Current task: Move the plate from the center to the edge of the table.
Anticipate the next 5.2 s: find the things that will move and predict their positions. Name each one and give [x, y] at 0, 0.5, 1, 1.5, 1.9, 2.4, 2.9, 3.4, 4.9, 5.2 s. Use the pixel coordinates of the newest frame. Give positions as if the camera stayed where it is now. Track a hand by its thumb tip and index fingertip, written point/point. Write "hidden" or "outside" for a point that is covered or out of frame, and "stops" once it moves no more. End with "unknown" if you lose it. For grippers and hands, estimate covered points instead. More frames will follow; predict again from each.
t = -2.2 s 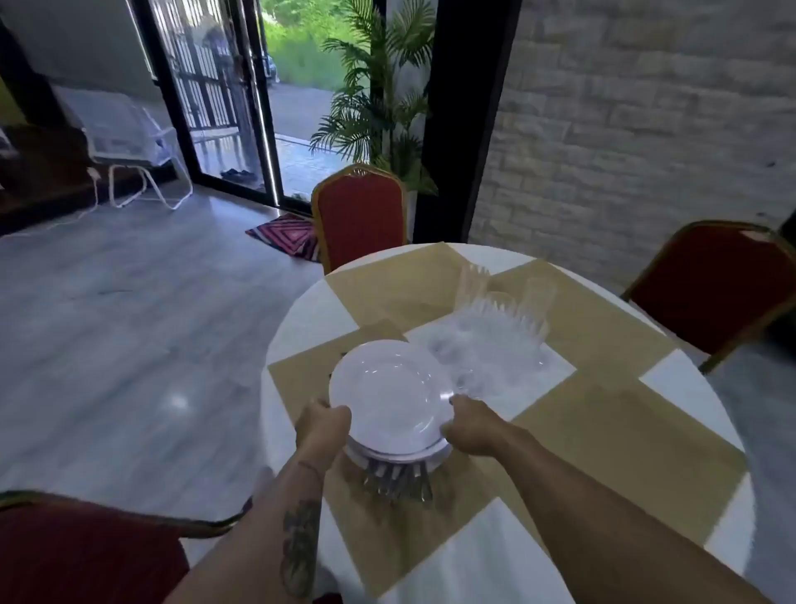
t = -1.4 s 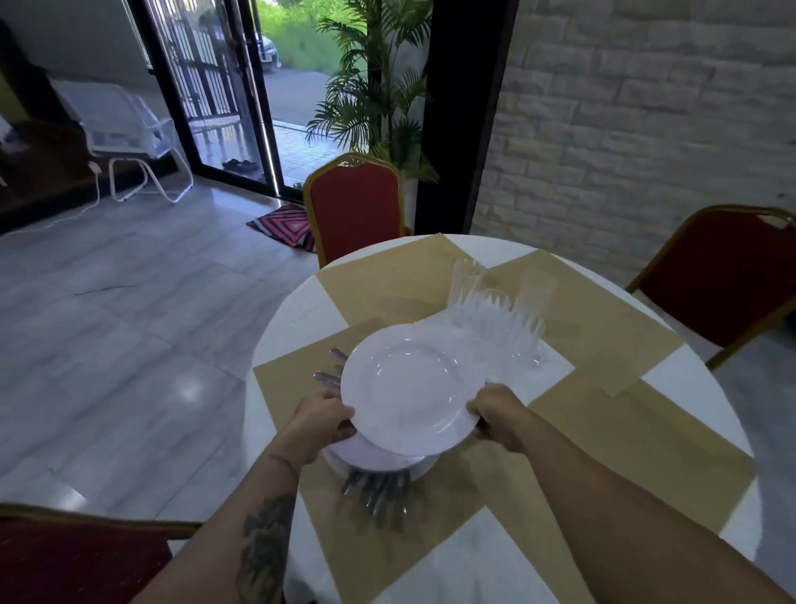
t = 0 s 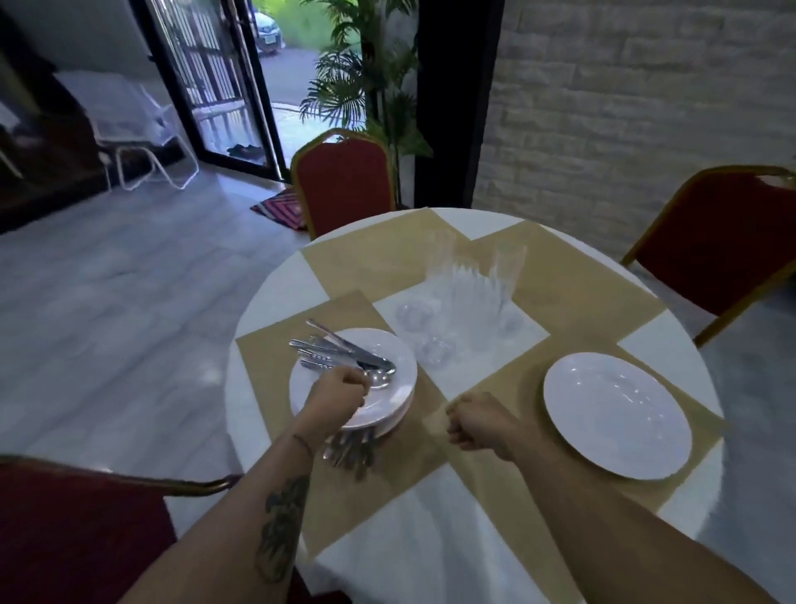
silver table knife: hidden hidden hidden hidden hidden [426, 343] [502, 428] [538, 470] stops
silver fork: hidden hidden hidden hidden hidden [434, 339] [506, 434] [555, 478] stops
silver spoon: hidden hidden hidden hidden hidden hidden [520, 432] [538, 467] stops
left hand: [356, 394]/[372, 390] [317, 384]/[331, 359] [319, 377]/[324, 378] [311, 349]/[316, 341] [319, 361]/[323, 358] [391, 374]/[403, 366] [526, 481]/[503, 456] [513, 486]/[512, 493] [288, 375]/[292, 365] [287, 374]/[291, 369]
right hand: [459, 417]/[449, 419] [396, 400]/[392, 398] [395, 388]/[395, 385] [392, 401]/[385, 393] [426, 408]/[414, 406] [517, 454]/[498, 446] [606, 508]/[591, 511] [574, 500]/[560, 476] [398, 405]/[394, 395] [391, 392]/[405, 389]

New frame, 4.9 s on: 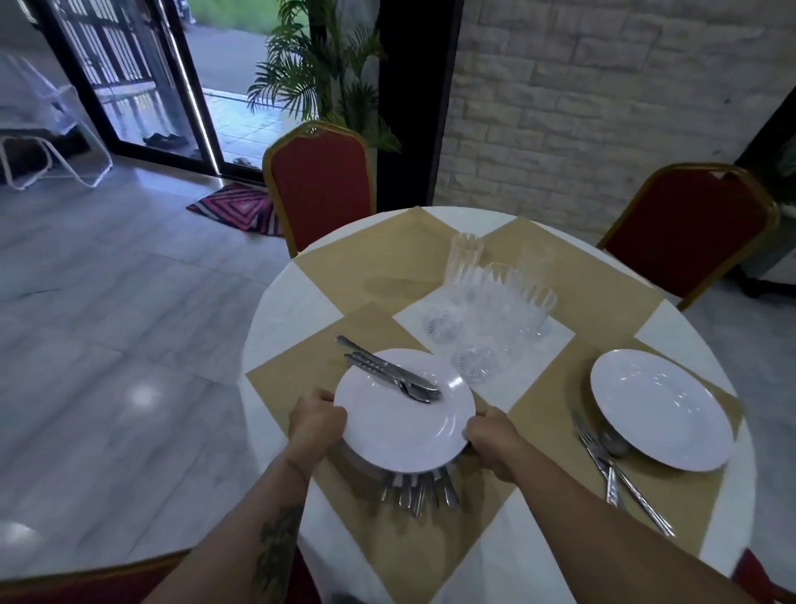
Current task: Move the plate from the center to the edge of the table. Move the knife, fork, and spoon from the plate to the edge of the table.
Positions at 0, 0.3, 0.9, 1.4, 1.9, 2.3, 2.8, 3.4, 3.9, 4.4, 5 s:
white dinner plate: [404, 410] [407, 407] [411, 411] [436, 394] [520, 403] [520, 393] [578, 377] [596, 285] [549, 257] stops
knife, fork and spoon set: [392, 372] [392, 372] [392, 372] [392, 372] [477, 365] [509, 377] [636, 347] [691, 309] [613, 306] [595, 302] [595, 302]
left hand: [339, 414]/[342, 402] [338, 413]/[344, 408] [348, 416]/[351, 415] [377, 410]/[382, 399] [453, 422]/[471, 400] [470, 420]/[481, 394] [546, 392]/[543, 368] [606, 295]/[583, 286] [571, 274]/[558, 280] [616, 306]/[627, 299] [430, 393]/[444, 389]
right hand: [471, 432]/[460, 420] [463, 419]/[471, 412] [467, 429]/[477, 421] [500, 410]/[509, 397] [489, 382]/[482, 368] [508, 375]/[509, 380] [650, 337]/[633, 332] [699, 298]/[693, 299] [626, 304]/[618, 297] [638, 317]/[621, 313] [526, 442]/[515, 430]

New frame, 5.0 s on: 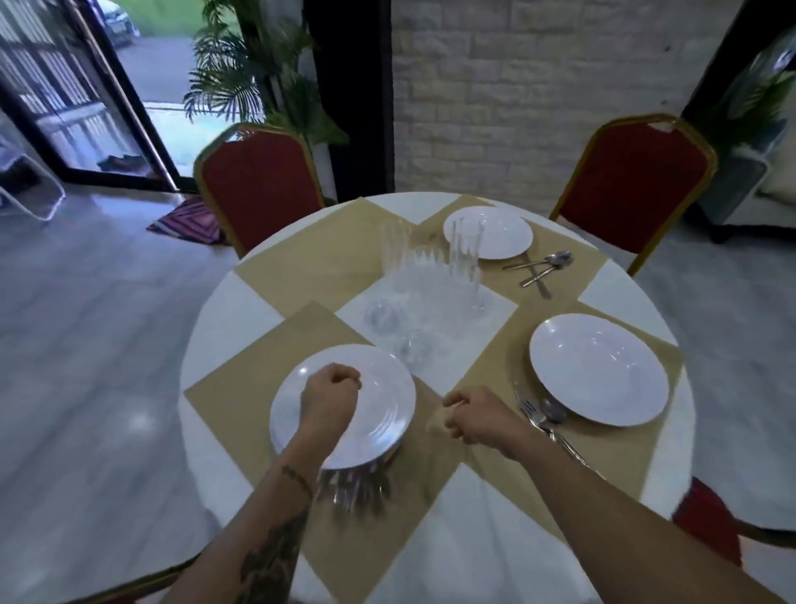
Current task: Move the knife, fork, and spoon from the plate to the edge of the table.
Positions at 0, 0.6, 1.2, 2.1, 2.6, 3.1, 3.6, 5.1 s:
white dinner plate: [348, 406] [309, 379] [240, 373] [255, 387] [290, 379] [250, 327] [273, 269] [294, 257]
knife, fork and spoon set: hidden [359, 467] [354, 450] [395, 403] [360, 361] [367, 317] [345, 257] [359, 251]
left hand: [350, 386]/[364, 380] [273, 411]/[263, 402] [221, 422]/[205, 399] [237, 433]/[226, 409] [256, 426]/[249, 411] [232, 367]/[222, 361] [261, 292]/[256, 290] [280, 481]/[295, 464]
right hand: [454, 421]/[443, 411] [378, 395]/[368, 388] [356, 454]/[368, 450] [398, 411]/[395, 413] [373, 371]/[362, 375] [378, 333]/[367, 330] [342, 266]/[337, 268] [339, 451]/[355, 411]

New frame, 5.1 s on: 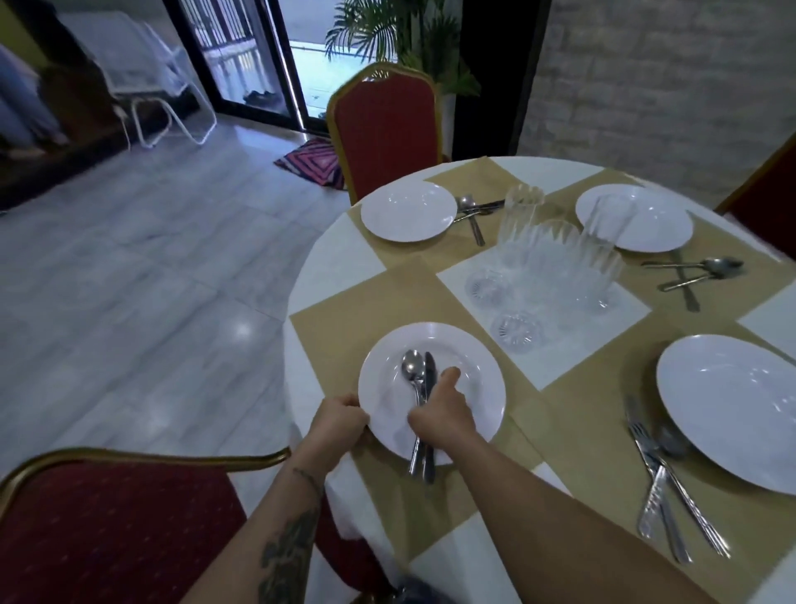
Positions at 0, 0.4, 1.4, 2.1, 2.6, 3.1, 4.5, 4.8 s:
white dinner plate: [432, 392] [454, 420] [427, 428] [427, 421] [418, 421] stops
silver table knife: [659, 488] [659, 488] [659, 488] [659, 488] [659, 488] [659, 488] [715, 482] [730, 484]
silver fork: [679, 488] [679, 488] [679, 488] [679, 488] [679, 488] [679, 488] [710, 504] [732, 523]
silver spoon: [660, 478] [660, 478] [660, 478] [660, 478] [660, 478] [660, 478] [633, 517] [628, 519]
knife, fork and spoon set: [420, 411] [442, 415] [375, 320] stops
left hand: [360, 426]/[376, 415] [363, 437]/[385, 430] [333, 389]/[342, 383] [354, 407]/[371, 395] [345, 401]/[358, 381] [552, 425]/[567, 424] [657, 558]/[651, 572] [636, 536]/[630, 506]
right hand: [419, 416]/[441, 380] [431, 422]/[442, 407] [391, 317]/[388, 314] [495, 454]/[502, 425] [530, 462]/[521, 436] [671, 509]/[692, 514] [718, 547]/[706, 531] [710, 532]/[704, 537]

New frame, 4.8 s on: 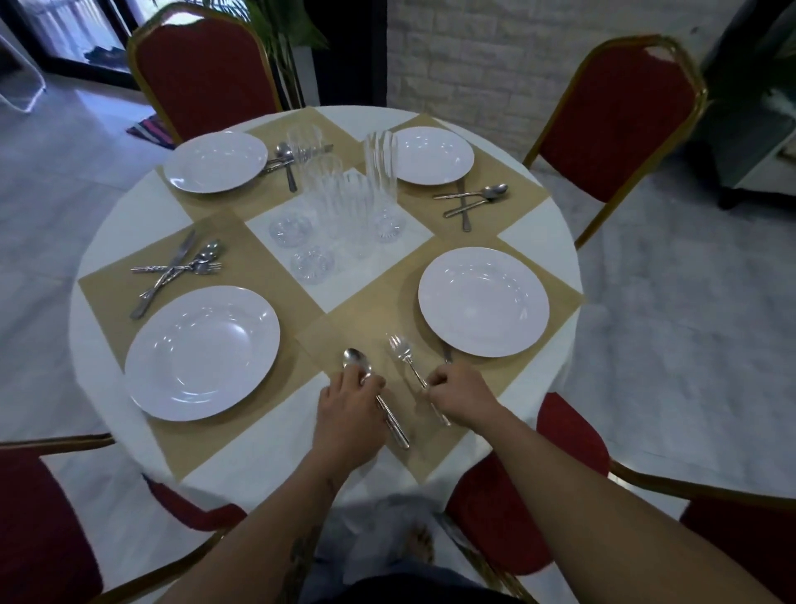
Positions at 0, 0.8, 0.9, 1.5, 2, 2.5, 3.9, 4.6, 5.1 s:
silver table knife: [446, 355] [421, 356] [410, 363] [424, 362] [428, 367] [432, 364] [423, 369] [417, 363] [419, 363]
silver fork: [418, 377] [416, 393] [416, 393] [416, 393] [416, 393] [416, 393] [416, 393] [408, 387] [420, 397]
silver spoon: [378, 399] [392, 412] [394, 413] stops
left hand: [379, 409]/[380, 388] [404, 422]/[398, 400] [405, 420]/[399, 401] [406, 423]/[399, 401] [406, 423]/[400, 401] [406, 421]/[399, 402] [402, 418]/[400, 400] stops
right hand: [430, 394]/[428, 399] [451, 396]/[451, 389] [446, 401]/[444, 393] [454, 396]/[454, 391] [465, 400]/[466, 398] [457, 408]/[463, 406] [464, 402]/[460, 407] [430, 411]/[440, 413] [452, 389]/[452, 391]

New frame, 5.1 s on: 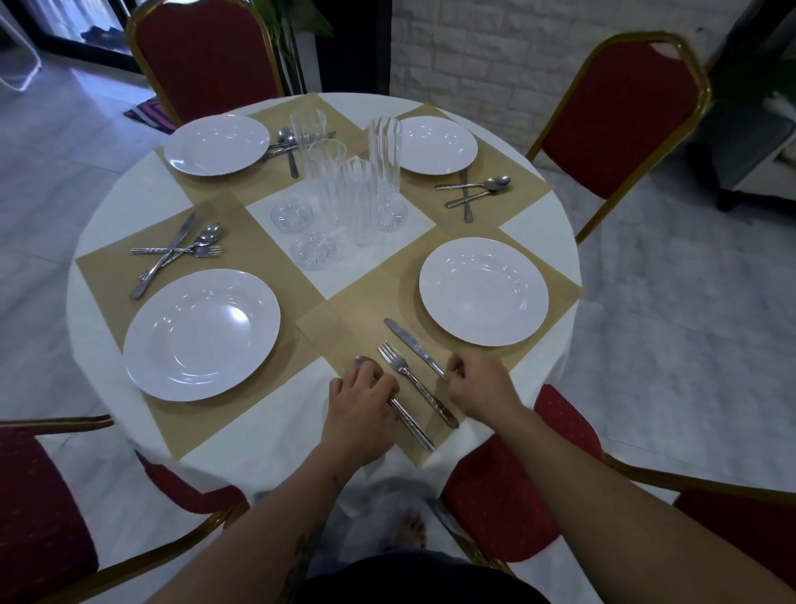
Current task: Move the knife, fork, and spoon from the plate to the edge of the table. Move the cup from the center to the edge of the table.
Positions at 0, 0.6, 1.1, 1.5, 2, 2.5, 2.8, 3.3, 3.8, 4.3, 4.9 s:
silver table knife: [418, 351] [424, 359] [443, 379] stops
clear drinking glass: hidden hidden hidden [358, 188] [358, 196] [370, 251] [352, 275] [326, 292] stops
round glass coaster: [313, 250] [313, 250] [313, 250] [313, 250] [315, 248] [340, 324] [338, 329] [329, 330] [319, 324] [328, 327] [328, 327]
left hand: [396, 407]/[398, 388] [395, 407]/[399, 389] [338, 307]/[337, 288] [320, 259]/[301, 230] [323, 260]/[302, 220] [345, 340]/[329, 284] [336, 333]/[311, 287] [308, 346]/[303, 319] [323, 318]/[313, 316] [326, 349]/[329, 355] [419, 307]/[427, 303]
right hand: [450, 376]/[451, 378] [464, 395]/[466, 394] [399, 320]/[401, 323] [345, 253]/[364, 234] [339, 205]/[368, 192] [359, 265]/[380, 239] [343, 293]/[360, 260] [324, 311]/[335, 275] [313, 322]/[328, 298] [365, 323]/[382, 292] [523, 344]/[526, 348]

